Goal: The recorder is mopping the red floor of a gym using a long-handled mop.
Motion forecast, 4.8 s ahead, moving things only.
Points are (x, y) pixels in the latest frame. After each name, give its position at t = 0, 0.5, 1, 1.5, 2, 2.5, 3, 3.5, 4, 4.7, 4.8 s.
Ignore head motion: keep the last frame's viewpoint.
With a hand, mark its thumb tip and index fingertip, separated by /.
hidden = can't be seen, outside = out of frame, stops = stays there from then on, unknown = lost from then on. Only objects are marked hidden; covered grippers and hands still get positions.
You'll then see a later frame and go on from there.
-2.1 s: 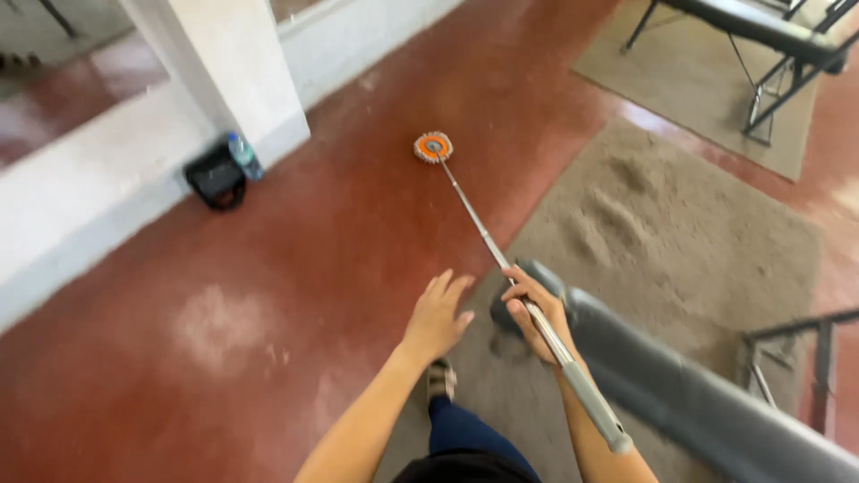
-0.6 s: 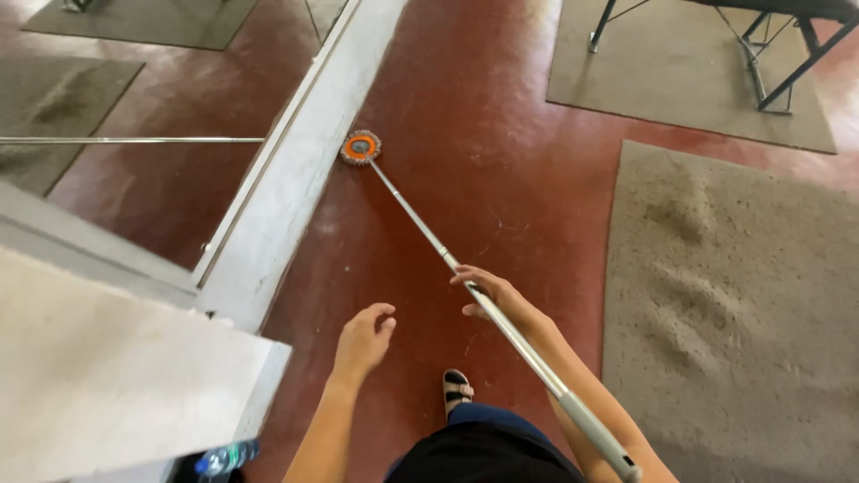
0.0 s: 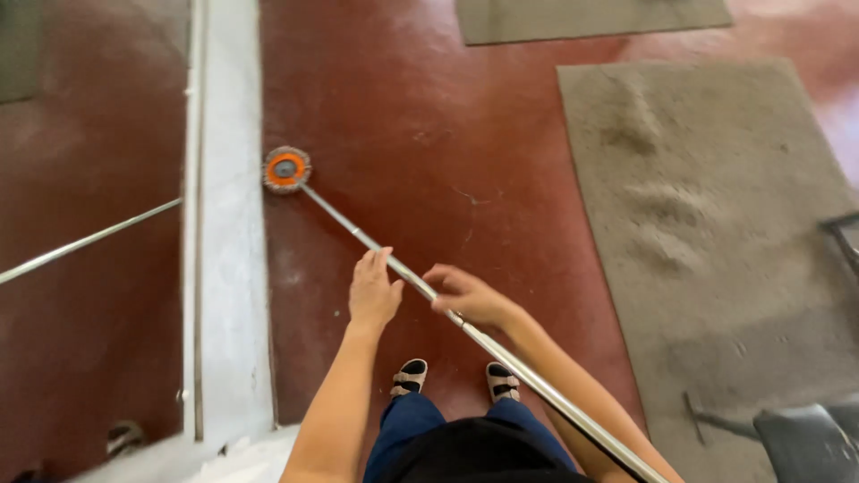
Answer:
long-handled mop with round orange head: (389, 260) (453, 246) (607, 281) (491, 286) (450, 314) (652, 349) (566, 344) (429, 367) (551, 380) (539, 367) (484, 374)
left hand: (399, 286)/(388, 251) (491, 288)/(476, 279) (613, 345)/(613, 334) (512, 327)/(514, 325) (486, 362)/(479, 349) (654, 413)/(662, 407) (590, 403)/(590, 404) (476, 414)/(466, 397) (586, 448)/(579, 435) (576, 419)/(575, 420) (522, 420)/(520, 418)
right hand: (431, 309)/(423, 280) (529, 348)/(488, 315) (631, 430)/(621, 366) (541, 417)/(517, 366) (530, 425)/(508, 384) outside/(675, 454) outside/(615, 431) outside/(486, 433) outside outside/(593, 457) outside/(531, 457)

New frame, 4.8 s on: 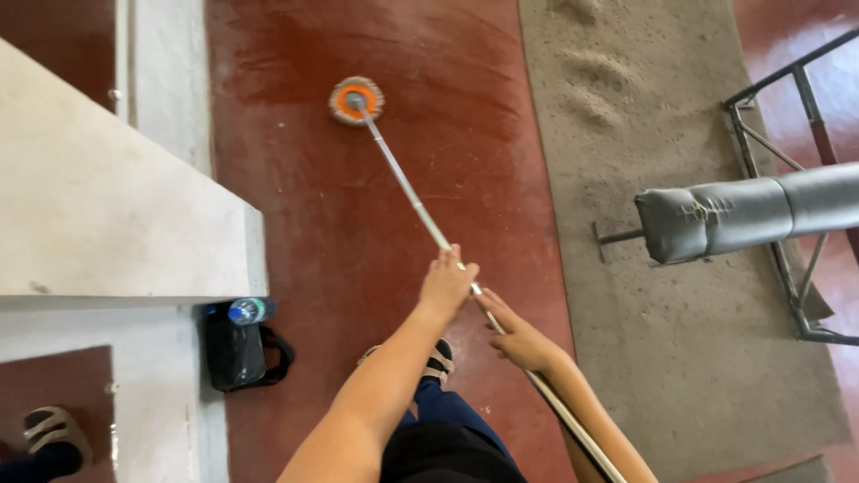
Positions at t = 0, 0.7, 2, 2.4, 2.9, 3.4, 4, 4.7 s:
long-handled mop with round orange head: (432, 228) (424, 251) (354, 286) (492, 303) (583, 354) (635, 226) (649, 122) (663, 143)
left hand: (469, 275)/(466, 275) (466, 300)/(456, 289) (415, 318)/(403, 314) (520, 369)/(516, 362) (581, 432)/(583, 420) (590, 291)/(603, 256) (527, 238)/(524, 230) (632, 178)/(653, 140)
right hand: (497, 340)/(477, 290) (490, 366)/(473, 322) (449, 393)/(419, 335) (529, 462)/(538, 400) outside/(605, 479) (640, 288)/(649, 263) (660, 164)/(666, 151) (677, 208)/(685, 181)

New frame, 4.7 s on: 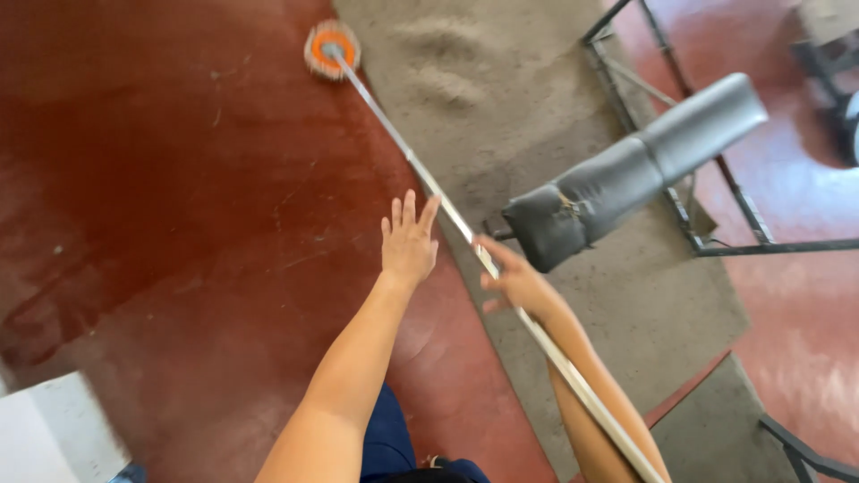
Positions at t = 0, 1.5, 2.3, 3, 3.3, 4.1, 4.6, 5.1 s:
long-handled mop with round orange head: (444, 204) outside (593, 477) outside outside outside outside outside
left hand: (432, 245)/(436, 198) (253, 482)/(212, 461) (534, 377)/(525, 371) outside (296, 480)/outside (537, 443)/(534, 431) outside outside
right hand: (481, 282)/(483, 237) outside outside outside outside outside outside outside

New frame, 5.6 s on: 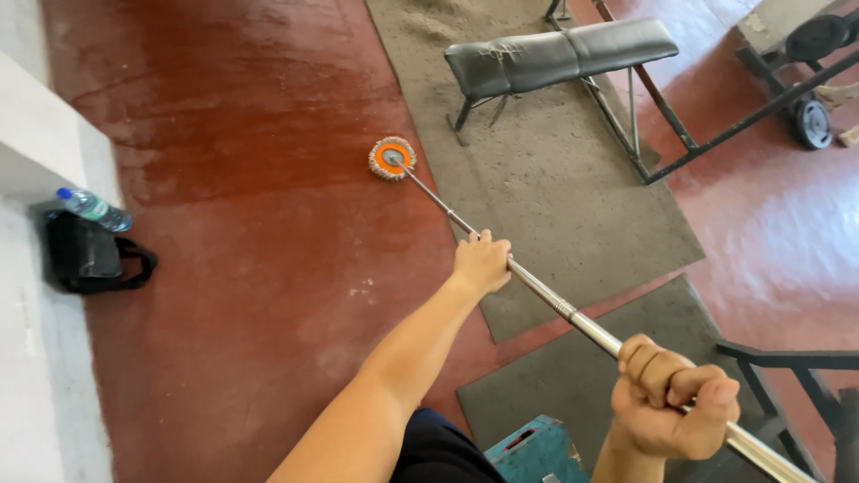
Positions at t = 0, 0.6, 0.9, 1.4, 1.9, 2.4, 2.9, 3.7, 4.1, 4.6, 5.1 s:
long-handled mop with round orange head: (517, 270) (266, 366) (283, 376) (510, 335) (412, 363) (374, 412) outside outside outside outside outside
left hand: (503, 262)/(499, 258) (289, 337)/(286, 326) (303, 336)/(298, 335) (495, 311)/(492, 303) (399, 338)/(391, 330) (373, 360)/(361, 359) (502, 419)/(495, 412) (241, 467)/(236, 464) (371, 445)/(371, 436) (420, 460)/(409, 440) outside
right hand: (735, 389)/(682, 409) outside outside outside outside outside outside outside outside outside outside

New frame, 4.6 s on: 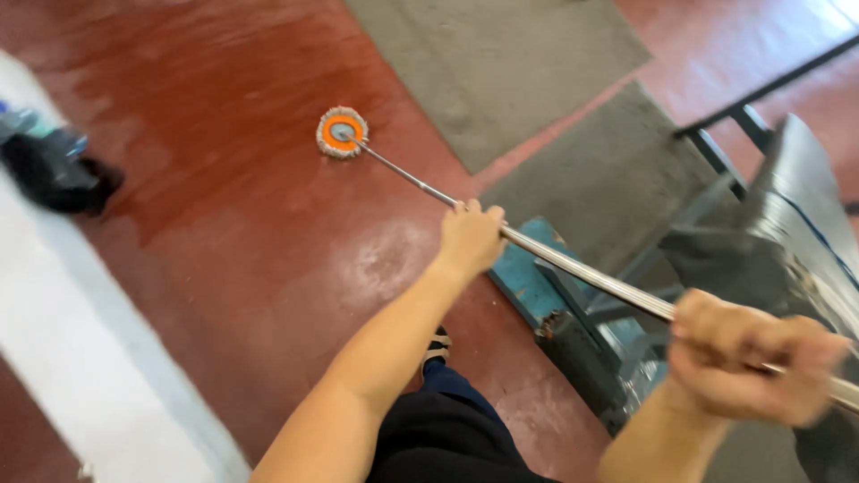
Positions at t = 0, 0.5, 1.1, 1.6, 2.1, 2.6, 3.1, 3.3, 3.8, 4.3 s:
long-handled mop with round orange head: (513, 236) (368, 308) (581, 265) (562, 237) (463, 321) (268, 352) (362, 398) (389, 389) (458, 334) (416, 435)
left hand: (504, 236)/(492, 221) (355, 290)/(347, 294) (548, 253)/(543, 247) (531, 222)/(523, 220) (449, 294)/(440, 285) (284, 309)/(276, 305) (360, 312)/(359, 314) (378, 320)/(382, 326) (449, 288)/(441, 285) (427, 360)/(409, 355)
right hand: (840, 353)/(766, 364) (569, 316)/(567, 345) outside/(812, 424) (769, 356)/(729, 380) outside outside outside outside outside outside

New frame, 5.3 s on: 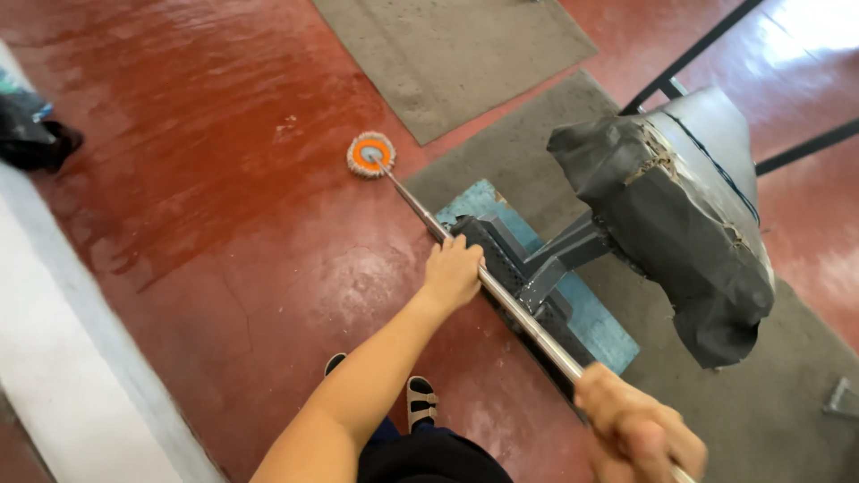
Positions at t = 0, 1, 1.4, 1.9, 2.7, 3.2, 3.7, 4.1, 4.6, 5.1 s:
long-handled mop with round orange head: (487, 280) (440, 286) (294, 302) (471, 267) (253, 376) (289, 328) (312, 387) outside outside outside
left hand: (474, 268)/(474, 263) (439, 275)/(430, 266) (303, 286)/(293, 287) (463, 253)/(456, 244) (280, 321)/(271, 320) (303, 303)/(283, 294) (311, 343)/(300, 352) outside outside (283, 423)/(287, 423)
right hand: (654, 431)/(619, 461) (631, 412)/(669, 448) (413, 356)/(430, 391) (614, 407)/(685, 425) outside (325, 399)/(337, 389) (437, 362)/(450, 364) outside outside outside

